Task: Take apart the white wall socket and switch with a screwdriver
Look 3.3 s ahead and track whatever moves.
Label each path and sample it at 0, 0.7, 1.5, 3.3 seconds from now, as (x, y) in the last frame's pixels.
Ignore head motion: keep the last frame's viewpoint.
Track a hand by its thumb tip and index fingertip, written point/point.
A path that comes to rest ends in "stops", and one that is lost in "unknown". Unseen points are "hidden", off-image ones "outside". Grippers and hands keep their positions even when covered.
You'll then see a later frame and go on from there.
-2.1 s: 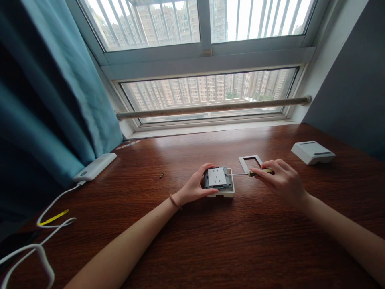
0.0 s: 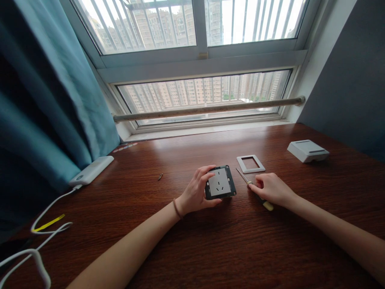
screwdriver with yellow and black handle: (251, 186) (240, 174) stops
grey and white socket module: (220, 182) (232, 204) (232, 216) (238, 229)
white socket back box: (223, 186) (223, 186) (217, 181) (235, 196)
left hand: (220, 202)/(217, 175) (231, 232)/(233, 193) (211, 198)/(208, 163) (239, 222)/(262, 223)
right hand: (250, 184)/(262, 191) (243, 222)/(234, 186) (247, 237)/(236, 199) (243, 223)/(238, 204)

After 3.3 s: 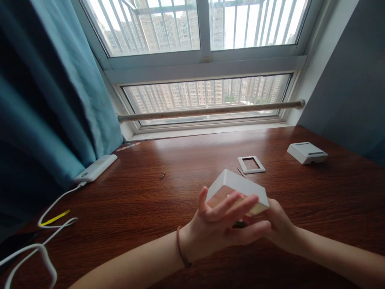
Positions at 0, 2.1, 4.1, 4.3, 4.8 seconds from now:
white socket back box: (237, 193) hidden (136, 170) stops
white socket cover frame: (251, 165) (251, 165) (228, 189) (230, 193) (232, 199)
right hand: (244, 219)/(240, 201) (258, 169)/(257, 163) outside (245, 212)/(243, 173) (249, 222)/(241, 179)

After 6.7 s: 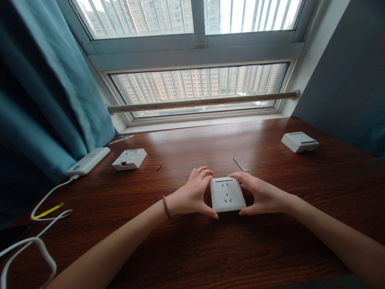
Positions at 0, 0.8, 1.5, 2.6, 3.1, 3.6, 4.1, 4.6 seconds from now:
grey and white socket module: (227, 195) (226, 187) (227, 180) (158, 149) (156, 155) stops
white socket cover frame: (227, 193) (226, 187) (227, 180) (158, 149) (156, 154) stops
left hand: (217, 221)/(219, 181) (223, 189)/(223, 182) (225, 196)/(220, 178) (151, 150)/(150, 149) (144, 153)/(146, 154) (147, 157)/(147, 156) (145, 156)/(145, 157) (161, 167)/(157, 170)
right hand: (244, 214)/(230, 179) (240, 207)/(234, 170) (237, 186)/(234, 185) (234, 194)/(231, 182) stops

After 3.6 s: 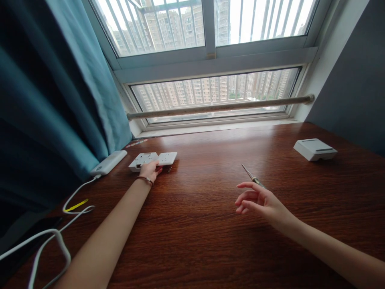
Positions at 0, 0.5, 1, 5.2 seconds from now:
left hand: (159, 160)/(159, 159) (158, 159)/(158, 160) (171, 170)/(168, 173) (314, 160)/(311, 148)
right hand: (243, 202)/(239, 189) (242, 202)/(240, 190) (242, 203)/(240, 190) (329, 143)/(324, 145)

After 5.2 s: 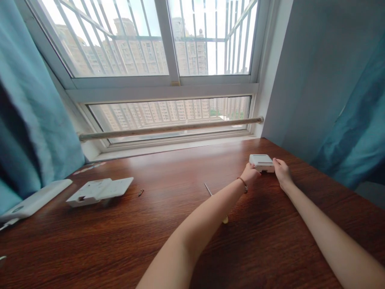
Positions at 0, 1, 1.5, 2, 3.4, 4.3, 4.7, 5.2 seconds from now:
screwdriver with yellow and black handle: (209, 192) (209, 192) (209, 192) (209, 192) (222, 188) (221, 192) (221, 192) (222, 195)
white wall switch with box: (262, 163) (187, 203) (187, 208) (186, 210) (189, 207) stops
white switch cover frame: (262, 161) (187, 199) (187, 204) (187, 206) (190, 204) stops
left hand: (262, 175)/(260, 163) (166, 247)/(168, 213) (167, 256)/(169, 218) (169, 248)/(167, 213) (186, 226)/(184, 191) stops
right hand: (273, 158)/(272, 159) (197, 216)/(200, 194) (198, 220)/(199, 199) unknown

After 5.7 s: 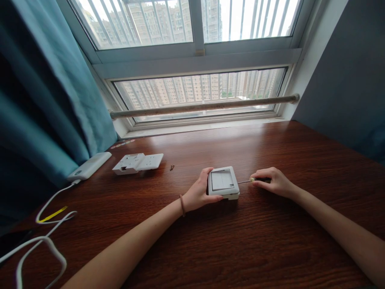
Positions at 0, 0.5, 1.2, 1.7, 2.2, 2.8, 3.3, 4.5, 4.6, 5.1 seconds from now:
screwdriver with yellow and black handle: (253, 180) (256, 170) (267, 162) (269, 159) (267, 161) (267, 162) (268, 160) (256, 179) stops
white switch cover frame: (223, 180) (218, 176) (253, 170) (260, 167) stops
left hand: (221, 199)/(215, 170) (220, 196)/(206, 164) (226, 200)/(215, 166) (220, 191)/(217, 171) (221, 193)/(219, 174) (222, 193)/(219, 175) (222, 193)/(219, 174) (226, 199)/(225, 176) stops
right hand: (254, 182)/(251, 181) (254, 179)/(254, 177) (258, 168)/(256, 175) (268, 163)/(272, 167) (269, 165)/(269, 162) (269, 165)/(269, 163) (266, 164)/(270, 160) (254, 181)/(261, 179) (251, 180)/(260, 182) (254, 181)/(261, 176)

